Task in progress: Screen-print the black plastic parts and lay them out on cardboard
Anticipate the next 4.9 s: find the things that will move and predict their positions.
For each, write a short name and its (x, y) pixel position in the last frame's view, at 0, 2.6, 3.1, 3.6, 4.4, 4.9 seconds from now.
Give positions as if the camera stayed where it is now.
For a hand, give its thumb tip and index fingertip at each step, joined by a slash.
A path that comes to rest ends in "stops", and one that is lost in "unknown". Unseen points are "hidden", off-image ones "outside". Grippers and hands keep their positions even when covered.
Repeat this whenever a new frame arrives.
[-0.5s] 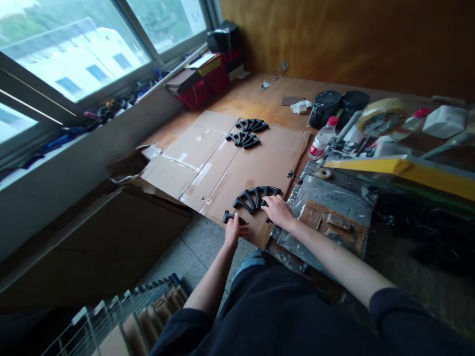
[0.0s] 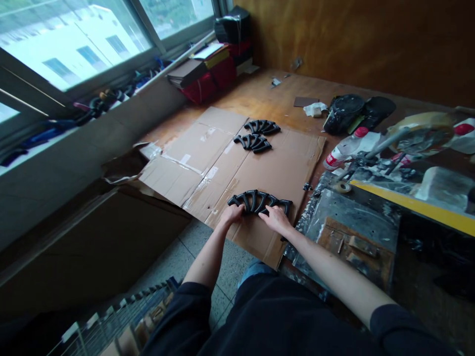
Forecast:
aluminium screen-printing frame: (416, 193) (416, 193) (416, 193) (416, 193) (416, 193) (401, 254)
black plastic handle: (236, 202) (233, 157) stops
fanned bunch of black plastic handles: (258, 202) (250, 160) stops
right hand: (261, 214)/(266, 208) (426, 215)/(422, 209) (453, 238)/(451, 234) (443, 288)/(435, 278) (366, 263)/(355, 252) (385, 289)/(372, 278)

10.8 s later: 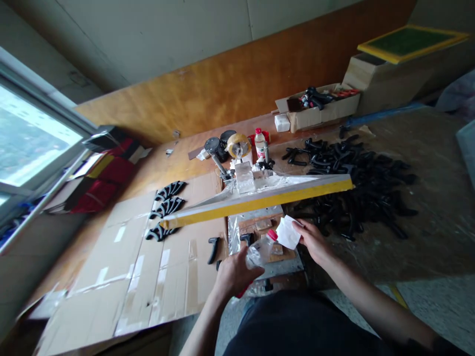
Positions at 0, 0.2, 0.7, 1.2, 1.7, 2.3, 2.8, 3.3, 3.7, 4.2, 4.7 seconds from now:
black plastic handle: (247, 238) (247, 238) (247, 238) (247, 238) hidden hidden (246, 243) (241, 252) (241, 252) (241, 251) (240, 260)
clear bottle with red cap: (256, 255) (270, 249) (271, 245) hidden hidden (217, 176) stops
white tissue: (289, 232) (294, 231) (298, 226) (283, 224) (280, 238) (269, 231) (261, 226) (250, 249) (251, 250) (250, 252) (240, 245)
left hand: (258, 270)/(248, 255) (270, 263)/(260, 245) (270, 259)/(261, 241) unknown
right hand: (292, 222)/(288, 222) (299, 222)/(294, 222) (306, 220)/(304, 218) (284, 224)/(283, 216) (285, 223)/(286, 219) (293, 232)/(295, 226) (261, 230)/(259, 229) (252, 254)/(240, 249) (252, 253)/(241, 249) (253, 256)/(240, 255) (245, 249)/(234, 249)

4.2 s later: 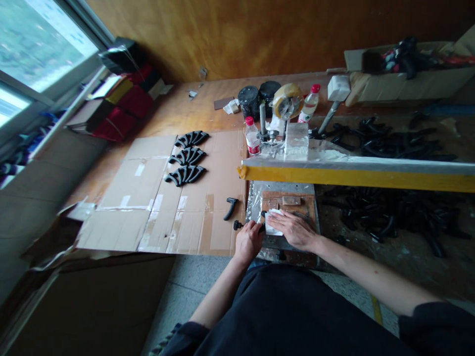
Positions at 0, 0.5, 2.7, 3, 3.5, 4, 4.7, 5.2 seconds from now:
aluminium screen-printing frame: (327, 166) (327, 166) (327, 166) (327, 166) (327, 166) (332, 156) (301, 212) (300, 211)
clear block squeegee: (297, 142) (297, 142) (297, 142) (297, 142) (297, 142) (297, 142) (290, 184) (291, 214)
black plastic handle: (263, 219) (261, 226) hidden hidden (288, 210) (283, 209) hidden hidden
white tissue: (274, 222) (264, 213) hidden hidden hidden hidden hidden hidden
left hand: (260, 232)/(262, 228) (260, 231)/(262, 228) (348, 217)/(353, 205) (333, 226)/(337, 220) (263, 222)/(264, 219) (249, 168)/(259, 169) (264, 216)/(259, 204) (264, 216)/(259, 205)
right hand: (277, 227)/(263, 223) (269, 218)/(256, 215) (362, 183)/(359, 180) (374, 190)/(375, 176) (296, 210)/(298, 206) (277, 214)/(273, 198) (289, 189)/(287, 181) (298, 218)/(291, 219)

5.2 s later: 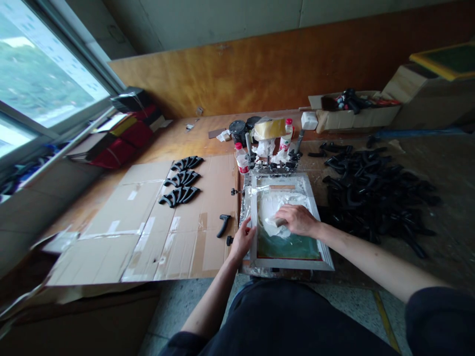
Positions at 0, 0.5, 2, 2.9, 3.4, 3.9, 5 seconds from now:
aluminium screen-printing frame: (287, 220) (292, 222) (299, 170) stops
clear block squeegee: (278, 221) (274, 161) stops
black plastic handle: hidden hidden (265, 222) hidden hidden hidden (259, 251)
white tissue: hidden hidden hidden hidden hidden (318, 168) (254, 239)
left hand: (255, 227)/(251, 218) (248, 217)/(251, 212) (276, 234)/(272, 241) unknown
right hand: (285, 225)/(279, 227) (281, 182)/(278, 170) (304, 212)/(302, 212) (304, 167)/(301, 169) unknown

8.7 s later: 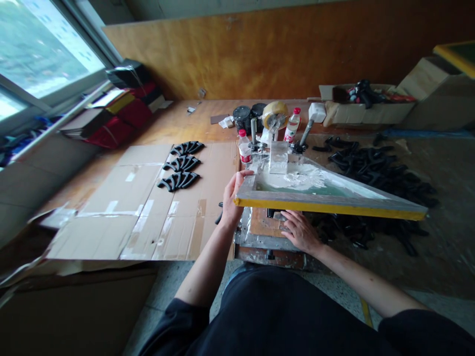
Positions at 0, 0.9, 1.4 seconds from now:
aluminium screen-printing frame: (302, 187) (285, 210) (285, 211)
clear block squeegee: (278, 158) (274, 209) (279, 221)
left hand: (239, 175)/(252, 177) (253, 215)/(251, 208) (253, 215)/(250, 208)
right hand: (284, 233)/(282, 228) (282, 210)/(278, 212) (281, 219)/(276, 220)

